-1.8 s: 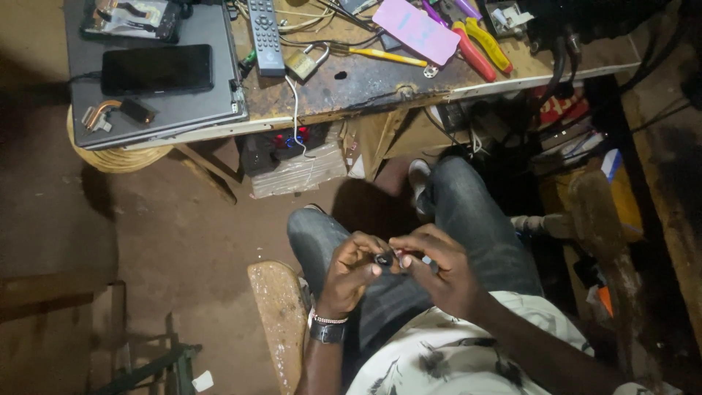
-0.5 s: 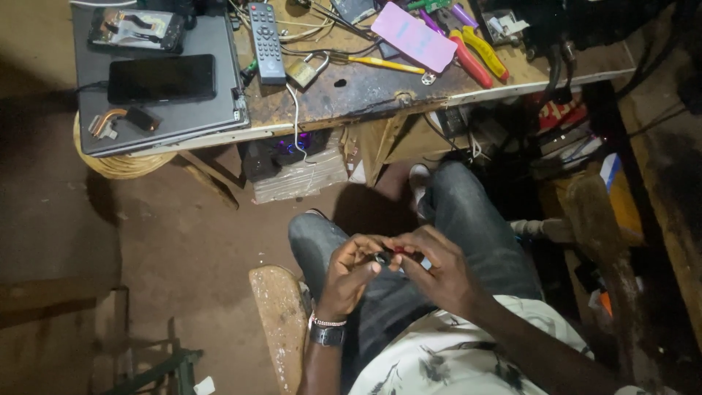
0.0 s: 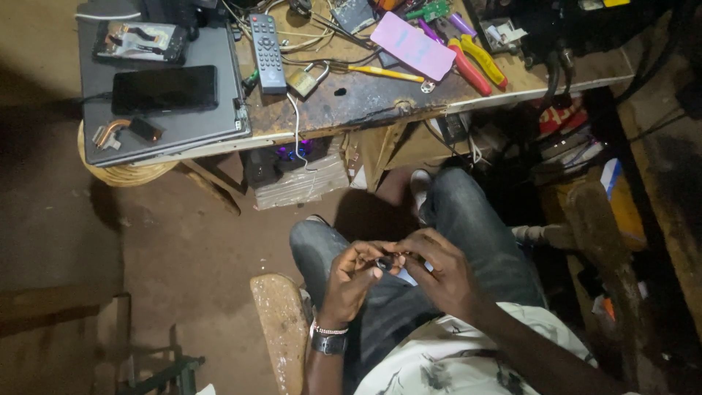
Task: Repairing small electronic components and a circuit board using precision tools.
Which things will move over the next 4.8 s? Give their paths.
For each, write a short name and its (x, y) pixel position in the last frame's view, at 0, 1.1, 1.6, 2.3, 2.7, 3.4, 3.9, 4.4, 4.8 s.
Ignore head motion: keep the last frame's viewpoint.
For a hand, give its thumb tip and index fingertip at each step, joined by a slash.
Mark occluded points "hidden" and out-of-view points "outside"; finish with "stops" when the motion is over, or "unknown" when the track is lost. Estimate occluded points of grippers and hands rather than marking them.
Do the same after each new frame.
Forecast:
small black and silver oval component: (384, 263) (382, 257) (394, 276) (450, 19) outside outside outside outside outside
small red tool: (400, 259) (414, 247) (425, 262) outside outside hidden hidden hidden hidden
left hand: (386, 268)/(386, 254) (380, 261)/(377, 251) (390, 281)/(389, 270) (447, 15)/(440, 24) outside outside outside outside outside
right hand: (402, 254)/(393, 245) (412, 257)/(410, 241) (423, 268)/(412, 256) outside outside outside outside outside outside

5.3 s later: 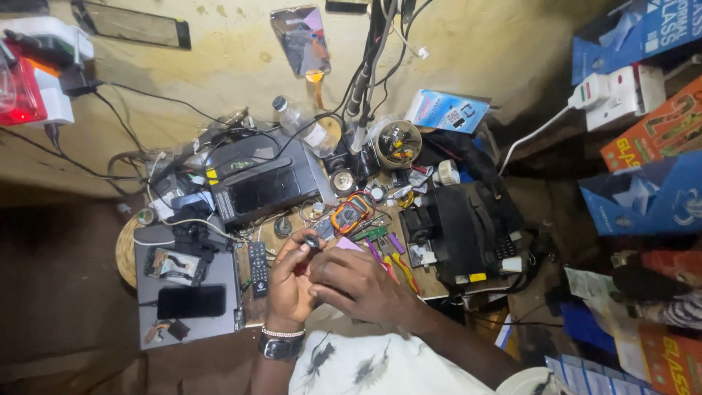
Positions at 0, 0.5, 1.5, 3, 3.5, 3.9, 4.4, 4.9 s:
small black and silver oval component: (311, 242) (307, 238) (273, 275) (276, 268) (282, 256) (279, 265) (285, 263) (292, 257)
small red tool: hidden hidden hidden (279, 287) (285, 276) (282, 285) (287, 282) (292, 275)
pink rectangular sheet: (348, 245) (348, 245) (358, 258) (386, 181) (385, 180) (389, 178) (393, 176) (401, 178)
left hand: (305, 248)/(312, 234) (306, 246)/(304, 230) (267, 280)/(277, 268) (272, 273)/(281, 262) (278, 262)/(286, 252) (274, 271)/(282, 260) (280, 267)/(290, 257) (288, 262)/(296, 251)
right hand: (309, 288)/(315, 282) (432, 204)/(432, 203) (365, 239)/(363, 234) (411, 198)/(413, 192) (378, 210)/(378, 208) (399, 190)/(395, 178) (405, 191)/(406, 178) (372, 231)/(369, 232)

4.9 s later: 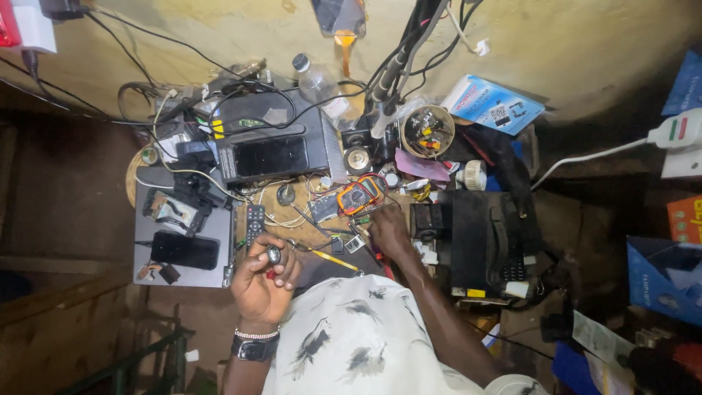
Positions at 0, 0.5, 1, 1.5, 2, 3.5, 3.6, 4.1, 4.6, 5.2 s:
small black and silver oval component: (273, 255) (277, 251) (272, 258) (256, 279) (244, 300) (230, 322) (224, 326) (202, 333) (200, 337) (196, 332)
small red tool: (270, 274) (273, 271) (268, 278) (254, 299) hidden hidden hidden hidden hidden hidden
long black pencil-like tool with red end: hidden hidden hidden hidden hidden hidden hidden hidden (363, 231) (335, 219)
left hand: (268, 259)/(279, 248) (270, 255)/(283, 246) (265, 262)/(276, 252) (248, 285)/(259, 268) (236, 306)/(247, 288) (222, 330)/(233, 312) (216, 333)/(227, 314) (195, 340)/(206, 322) (191, 344)/(202, 325) (189, 340)/(199, 320)
right hand: (375, 221)/(372, 221) (375, 238)/(377, 238) (375, 239)/(375, 235) (374, 240)/(373, 234) (371, 244)/(370, 236) (353, 267)/(355, 261) (358, 265)/(359, 258) (361, 260)/(365, 255) (378, 251)/(374, 243) (347, 249)/(341, 241)

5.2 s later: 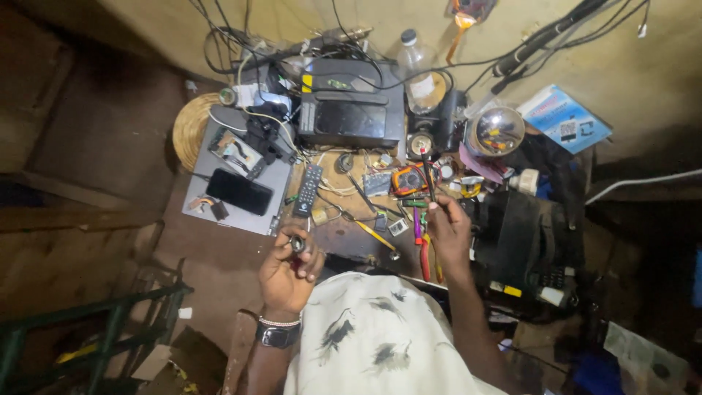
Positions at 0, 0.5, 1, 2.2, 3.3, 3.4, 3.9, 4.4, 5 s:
small black and silver oval component: (297, 242) (294, 235) (290, 218) (373, 204) (378, 241) (384, 244) (408, 253) (412, 263) (343, 235)
long black pencil-like tool with red end: (428, 178) (424, 170) (437, 157) (466, 211) (476, 259) (483, 261) (502, 274) (516, 282) (415, 260)
left hand: (290, 248)/(301, 233) (288, 239)/(298, 225) (283, 223)/(291, 209) (367, 205)/(380, 196) (369, 243)/(382, 236) (374, 245)/(387, 238) (401, 254)/(413, 246) (404, 263)/(419, 254) (335, 235)/(348, 229)
right hand: (433, 208)/(427, 200) (424, 201)/(419, 194) (423, 195)/(421, 188) (428, 214)/(419, 203) (428, 260)/(418, 248) (434, 263)/(423, 249) (454, 274)/(442, 257) (464, 278)/(450, 266) (365, 251)/(357, 237)

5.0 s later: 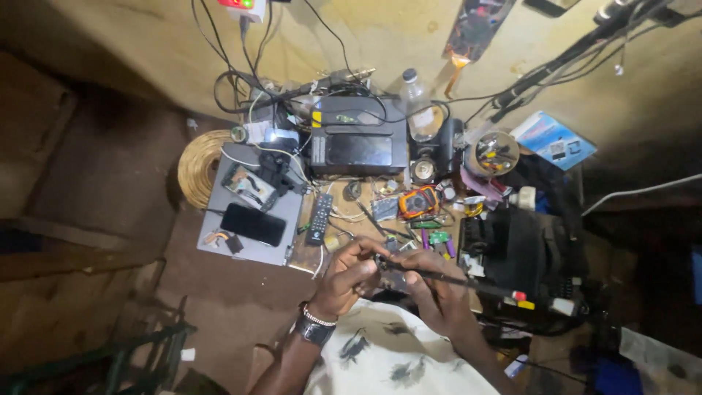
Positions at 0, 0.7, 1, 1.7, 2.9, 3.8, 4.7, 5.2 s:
small black and silver oval component: (381, 262) (347, 246) (362, 244) (372, 209) (356, 212) (341, 209) (346, 201) (350, 200)
long black pencil-like tool with red end: (458, 281) (425, 270) (433, 269) (485, 220) (405, 226) hidden hidden hidden
gray metal screen plate: (385, 208) (385, 208) (385, 208) (385, 208) (385, 208) (379, 229) (391, 211) (391, 211)
left hand: (375, 263)/(384, 256) (340, 248)/(351, 242) (355, 246)/(366, 241) (368, 213)/(375, 203) (349, 217)/(359, 204) (335, 214)/(344, 200) (340, 207)/(348, 194) (344, 204)/(353, 192)
right hand: (412, 276)/(400, 264) (376, 262)/(371, 248) (384, 259)/(381, 244) (453, 215)/(443, 210) (411, 240)/(409, 235) (392, 230)/(389, 223) (382, 226)/(380, 211) (384, 220)/(382, 202)

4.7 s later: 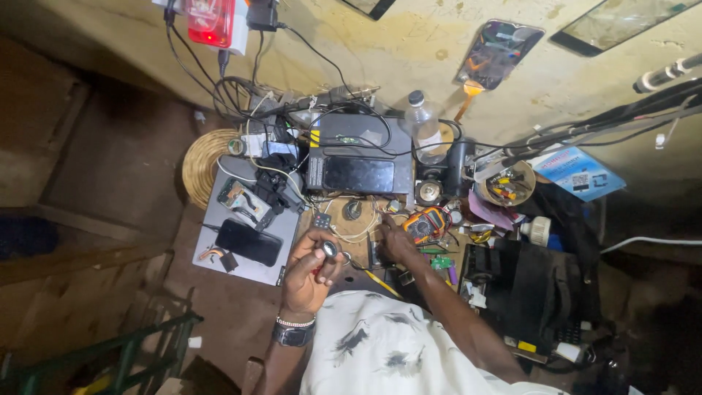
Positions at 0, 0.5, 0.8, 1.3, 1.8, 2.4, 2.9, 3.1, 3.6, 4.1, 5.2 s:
left hand: (322, 257)/(333, 240) (326, 255)/(337, 240) (325, 255)/(337, 240) (324, 254)/(335, 239) (326, 251)/(337, 237) (322, 251)/(333, 235) (336, 253)/(347, 238) (330, 255)/(341, 239) (331, 260)/(342, 244) (327, 264)/(337, 249) (326, 259)/(336, 245)
right hand: (380, 246)/(379, 230) (383, 240)/(381, 221) (382, 242)/(377, 224) (383, 241)/(377, 232) (376, 235)/(371, 222) (382, 235)/(381, 221) (424, 211)/(417, 225) (416, 213)/(402, 230) (447, 212)/(439, 220) (374, 266)/(370, 259) (365, 270)/(364, 265)

